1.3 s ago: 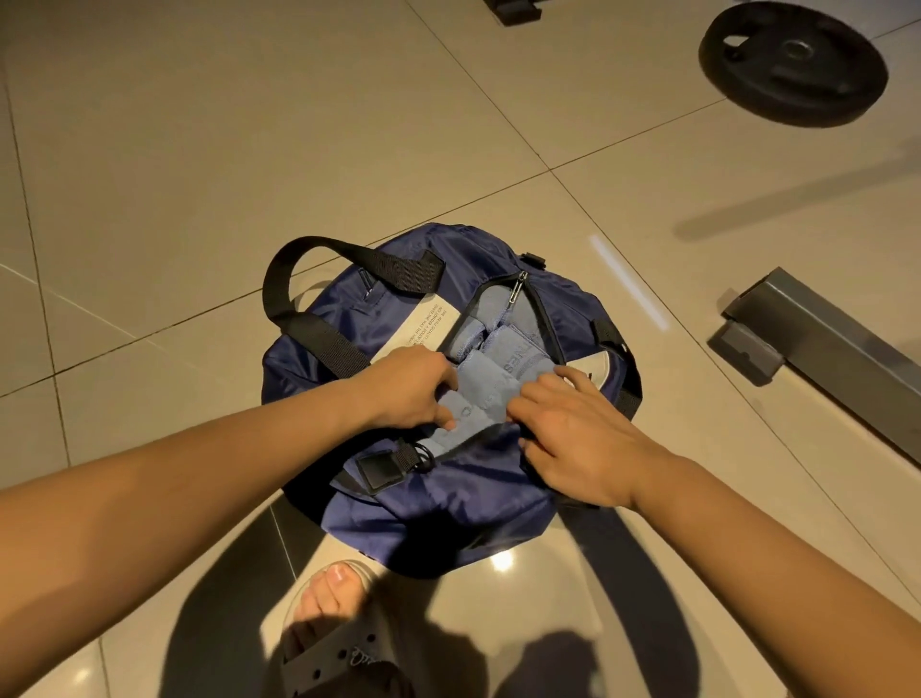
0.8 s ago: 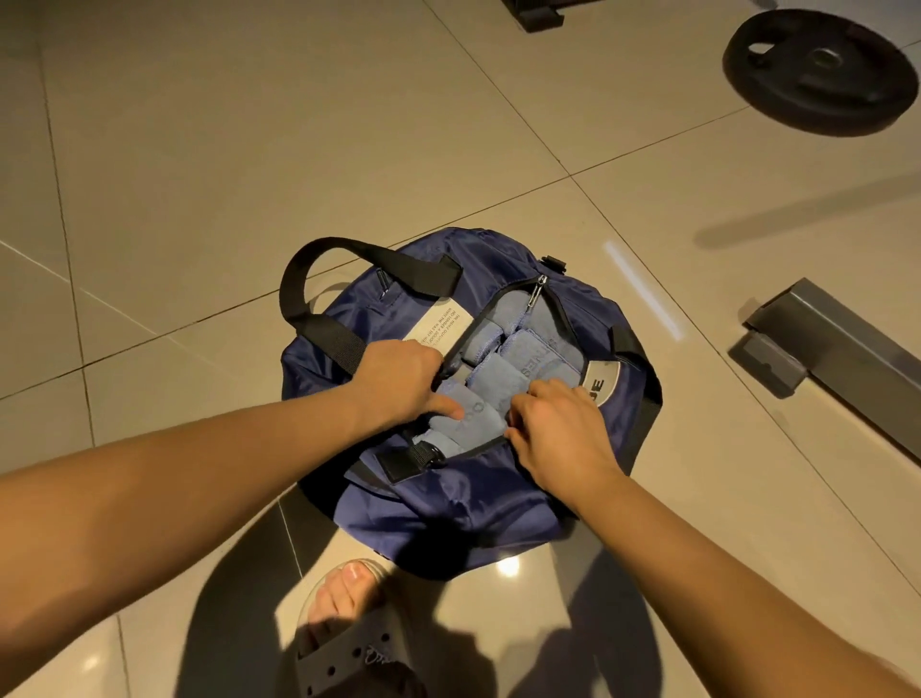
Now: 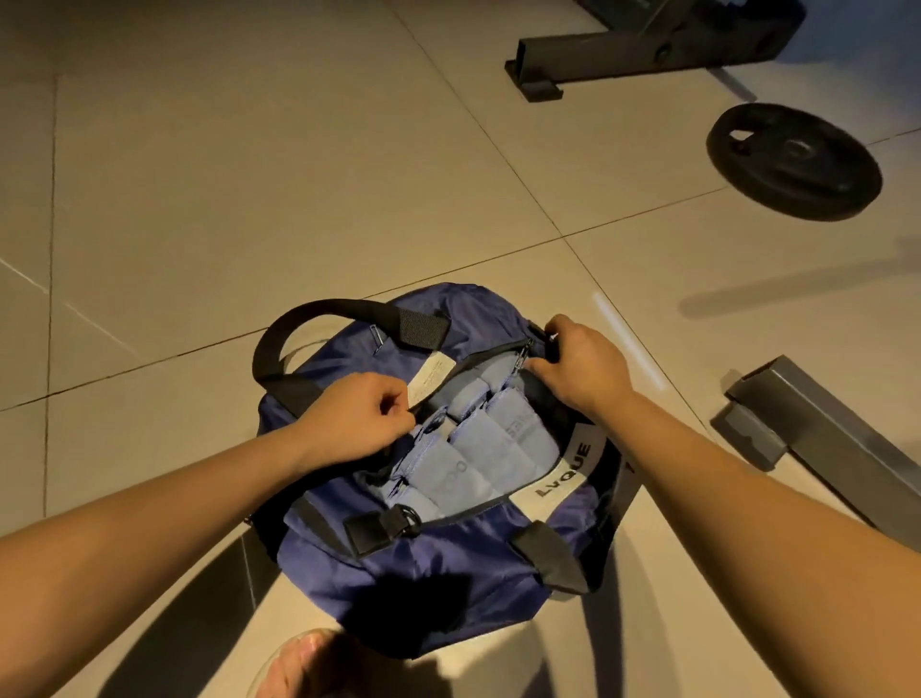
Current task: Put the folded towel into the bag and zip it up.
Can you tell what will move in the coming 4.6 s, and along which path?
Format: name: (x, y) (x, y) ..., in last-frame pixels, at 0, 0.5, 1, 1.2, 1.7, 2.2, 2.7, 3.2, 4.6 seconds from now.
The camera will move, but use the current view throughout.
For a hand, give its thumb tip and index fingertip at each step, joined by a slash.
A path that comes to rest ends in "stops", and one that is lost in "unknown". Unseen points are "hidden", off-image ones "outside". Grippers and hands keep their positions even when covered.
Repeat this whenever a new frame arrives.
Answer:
navy blue duffel bag: (443, 468) (457, 467) (526, 501) (555, 541) (579, 593) (584, 570) (582, 601) (608, 554) (492, 451)
left hand: (404, 416)/(388, 423) (507, 353)/(492, 366) (664, 358)/(643, 371) (693, 401)/(685, 409) (687, 440)/(701, 464) (572, 474)/(561, 488) (566, 491)/(556, 512) (379, 435)/(362, 450) (258, 412)/(235, 397)
right hand: (529, 358)/(551, 339) (585, 320)/(577, 329) (707, 354)/(709, 354) (755, 387)/(746, 387) (758, 413)/(762, 431) (846, 410)/(860, 438) (611, 513)/(611, 501) (650, 449)/(666, 450) (662, 390)/(663, 381)

